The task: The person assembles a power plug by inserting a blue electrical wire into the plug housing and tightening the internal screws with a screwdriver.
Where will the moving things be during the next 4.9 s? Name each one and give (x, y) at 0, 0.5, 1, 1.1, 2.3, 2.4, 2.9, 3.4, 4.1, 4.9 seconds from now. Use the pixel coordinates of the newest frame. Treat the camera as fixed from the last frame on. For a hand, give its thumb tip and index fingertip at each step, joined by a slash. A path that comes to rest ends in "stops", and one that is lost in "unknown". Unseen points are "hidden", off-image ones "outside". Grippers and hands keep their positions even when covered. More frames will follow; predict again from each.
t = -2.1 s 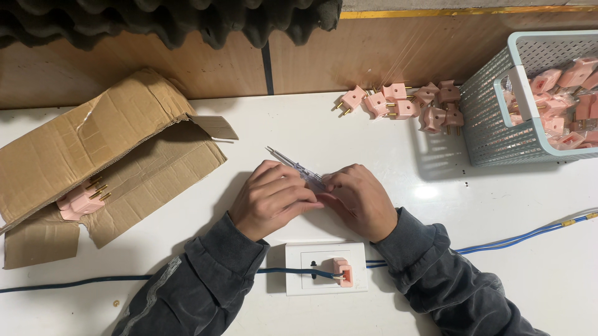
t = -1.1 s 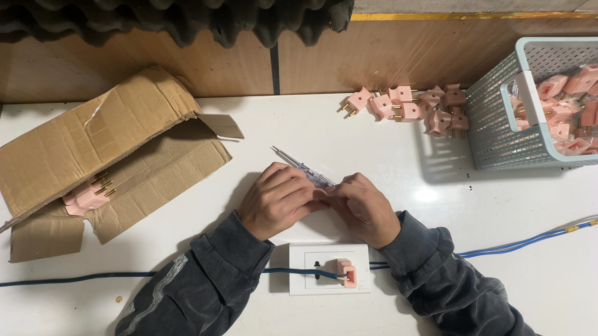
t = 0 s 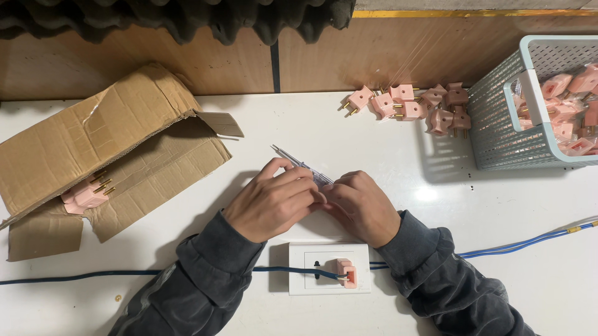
white socket box: (329, 269) (329, 269) (329, 269) (329, 269) (327, 284) (325, 285) (329, 300) (387, 210) (427, 177) (427, 177)
pink plug with blue cord: (346, 273) (346, 273) (346, 273) (346, 273) (351, 275) (352, 273) (322, 292) (275, 210) (305, 228) (311, 240)
left hand: (320, 201)/(314, 201) (318, 208)/(306, 213) (318, 199)/(310, 198) (319, 196)/(310, 195) (318, 302)/(320, 253) (318, 304)/(321, 257) (310, 306)/(299, 284) (243, 227)/(253, 220) (285, 241)/(285, 236) (314, 249)/(310, 235)
right hand: (326, 204)/(327, 196) (318, 203)/(318, 190) (319, 200)/(323, 184) (321, 198)/(325, 185) (341, 285)/(339, 263) (341, 285)/(339, 264) (323, 331)/(328, 259) (386, 243)/(415, 193) (346, 235)/(343, 196) (319, 197)/(322, 174)

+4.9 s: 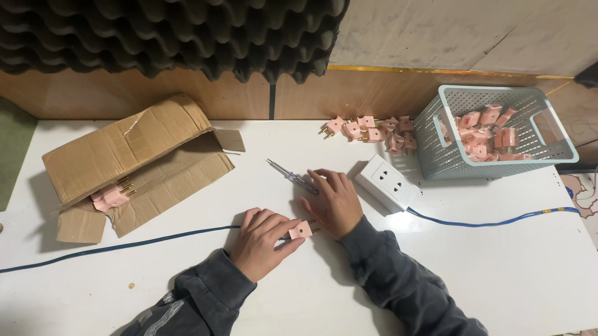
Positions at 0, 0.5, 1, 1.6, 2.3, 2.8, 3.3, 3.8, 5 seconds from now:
clear-handled tester screwdriver: (294, 177) (352, 194) (331, 224) (317, 230) (312, 228) (309, 229) (305, 234) (309, 229) (334, 204)
left hand: (303, 236)/(300, 225) (301, 235)/(297, 227) (300, 231)/(297, 218) (298, 229)/(298, 216) (300, 232)/(300, 220) (302, 238)/(301, 224) (303, 241)/(303, 226) (304, 242)/(300, 229) (295, 225)/(300, 209)
right hand: (306, 196)/(308, 177) (357, 190)/(350, 182) (336, 221)/(328, 211) (328, 226)/(318, 228) (323, 227)/(311, 224) (316, 230)/(304, 222) (316, 234)/(307, 223) (317, 233)/(308, 220) (342, 211)/(346, 203)

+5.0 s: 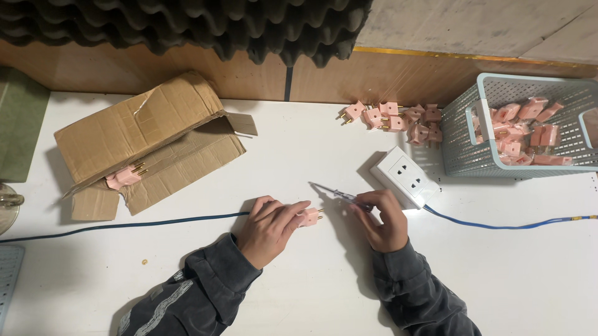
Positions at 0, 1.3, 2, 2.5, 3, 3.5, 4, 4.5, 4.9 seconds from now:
clear-handled tester screwdriver: (345, 196) (317, 217) (325, 203) (316, 259) (274, 265) (306, 253) (344, 210) (336, 214) (319, 218)
pink plug with blue cord: (309, 217) (263, 191) (284, 196) (300, 215) (303, 218) (299, 219) (307, 220) stops
left hand: (303, 219)/(310, 203) (267, 202)/(252, 186) (287, 208)/(279, 193) (302, 222)/(296, 213) (303, 226)/(298, 213) (300, 224)/(300, 212) (310, 228)/(301, 218) (310, 227)/(304, 216) (318, 229)/(309, 216)
right hand: (353, 206)/(358, 198) (340, 225)/(328, 210) (342, 213)/(335, 200) (323, 269)/(314, 264) (272, 266)/(261, 270) (305, 260)/(300, 257) (342, 215)/(351, 199) (335, 221)/(341, 205) (324, 224)/(324, 212)

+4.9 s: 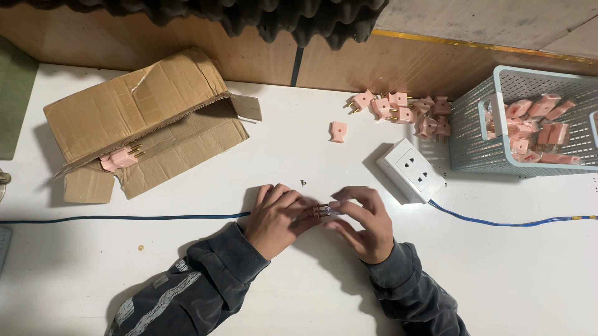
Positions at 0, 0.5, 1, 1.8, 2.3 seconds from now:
clear-handled tester screwdriver: (327, 210) (334, 211) (336, 209) (340, 216) (336, 213)

